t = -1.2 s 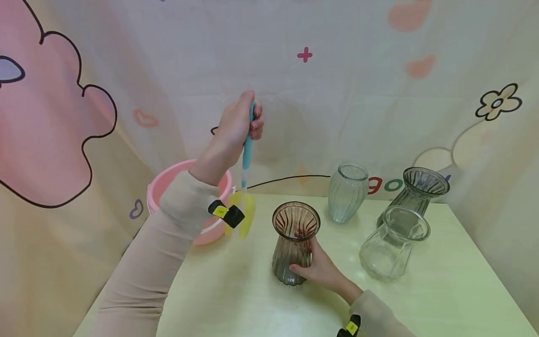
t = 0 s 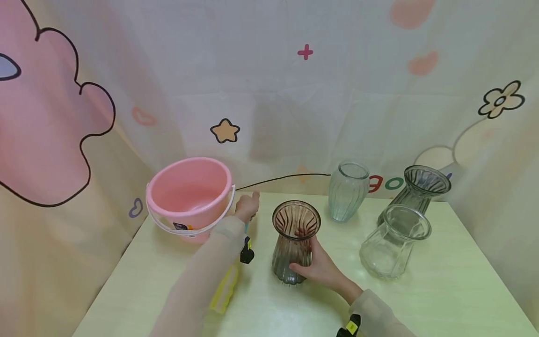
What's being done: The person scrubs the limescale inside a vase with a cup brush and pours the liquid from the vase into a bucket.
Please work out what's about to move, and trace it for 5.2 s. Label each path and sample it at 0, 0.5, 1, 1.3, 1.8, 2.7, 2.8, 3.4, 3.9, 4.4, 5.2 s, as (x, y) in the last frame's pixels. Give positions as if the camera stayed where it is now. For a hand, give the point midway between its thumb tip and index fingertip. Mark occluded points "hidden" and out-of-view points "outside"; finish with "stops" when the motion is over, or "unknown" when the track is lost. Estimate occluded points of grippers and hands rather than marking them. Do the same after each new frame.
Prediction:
pink-brown flared glass vase: (293, 245) (293, 245) (293, 245) (293, 245) (293, 244) (279, 192) (276, 187) (271, 165) (254, 151) (244, 149) (255, 156)
left hand: (260, 198) (259, 210) (258, 216) (264, 205) (272, 214) (171, 183) (163, 182) (160, 191) (158, 191) (158, 191) (159, 184)
right hand: (295, 239) (295, 239) (297, 239) (296, 238) (292, 233) (277, 192) (275, 187) (260, 166) (238, 157) (233, 165) (252, 154)

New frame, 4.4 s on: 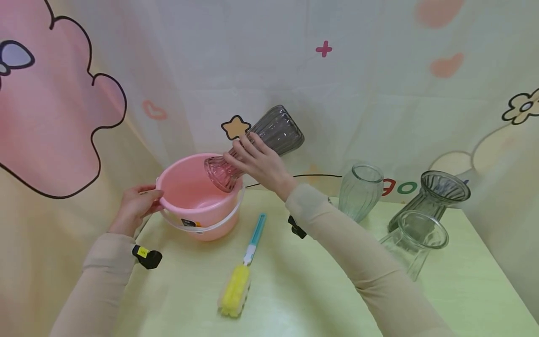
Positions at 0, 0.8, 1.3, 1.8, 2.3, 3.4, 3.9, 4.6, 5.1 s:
pink-brown flared glass vase: (256, 147) (268, 155) (284, 169) (292, 184) (289, 188) stops
left hand: (167, 187) (168, 180) (258, 174) (291, 184) (289, 187) (282, 199) (312, 213) (340, 192) (347, 189)
right hand: (244, 163) (265, 152) (280, 160) (288, 175) (289, 179) (303, 185) (330, 204) (364, 200) (364, 195)

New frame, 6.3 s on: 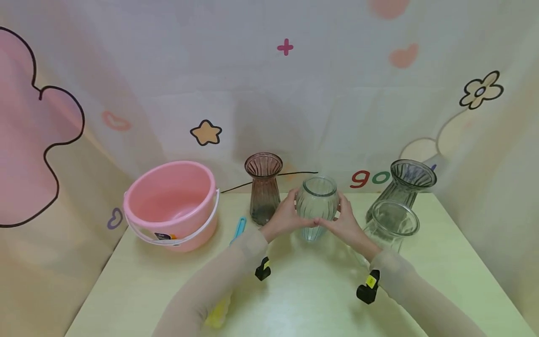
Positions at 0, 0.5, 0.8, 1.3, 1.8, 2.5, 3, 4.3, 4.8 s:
cup brush with yellow sponge and teal handle: (229, 270) (229, 270) (229, 270) (229, 270) (229, 270) (230, 264) (215, 259) (277, 197) (285, 231)
pale blue rounded ribbed glass vase: (317, 208) (296, 227) (288, 240) (288, 246) stops
left hand: (310, 201) (287, 221) (279, 234) (281, 240) (257, 232) (244, 224) (252, 214) (282, 140) (294, 187)
right hand: (322, 201) (305, 220) (297, 231) (297, 237) stops

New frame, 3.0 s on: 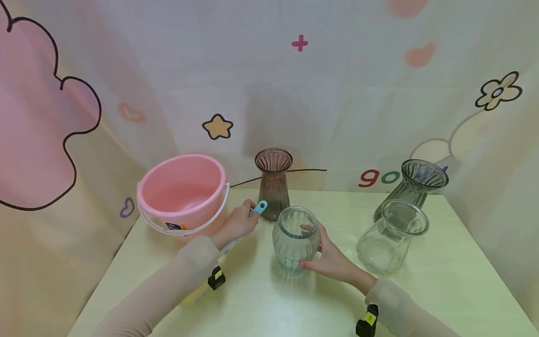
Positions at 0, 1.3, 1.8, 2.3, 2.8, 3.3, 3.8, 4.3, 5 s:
cup brush with yellow sponge and teal handle: (224, 251) (293, 188) (297, 224) (299, 239) (297, 221) (296, 226) (292, 233) (292, 232) (294, 207)
left hand: (260, 209) (296, 135) (304, 182) (306, 207) (304, 176) (303, 182) (297, 194) (298, 196) (295, 159)

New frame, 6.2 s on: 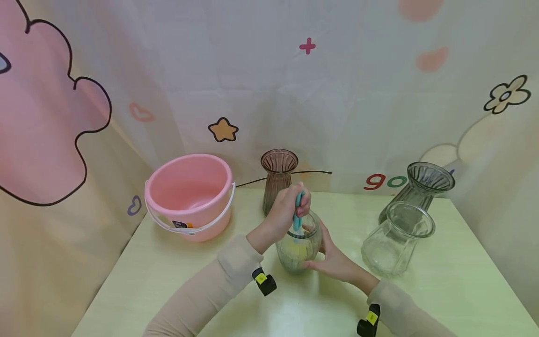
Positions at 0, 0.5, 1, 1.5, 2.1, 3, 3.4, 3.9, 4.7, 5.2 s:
cup brush with yellow sponge and teal handle: (296, 231) (301, 212) (301, 225) (298, 231) (300, 230) (303, 233) (302, 235) (303, 237) (305, 227) (300, 233)
left hand: (303, 194) (303, 166) (306, 184) (304, 193) (305, 190) (311, 194) (308, 198) (311, 198) (311, 185) (305, 195)

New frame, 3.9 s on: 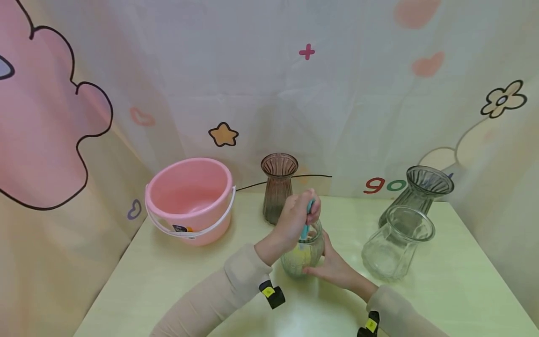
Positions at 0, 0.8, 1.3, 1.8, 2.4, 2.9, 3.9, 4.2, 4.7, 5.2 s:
cup brush with yellow sponge and teal handle: (303, 240) (305, 230) (300, 237) (298, 236) (305, 214) (305, 238) (304, 232) (306, 213) (307, 230) (302, 236)
left hand: (311, 201) (311, 189) (305, 198) (303, 196) (310, 168) (314, 196) (312, 190) (310, 168) (315, 189) (309, 197)

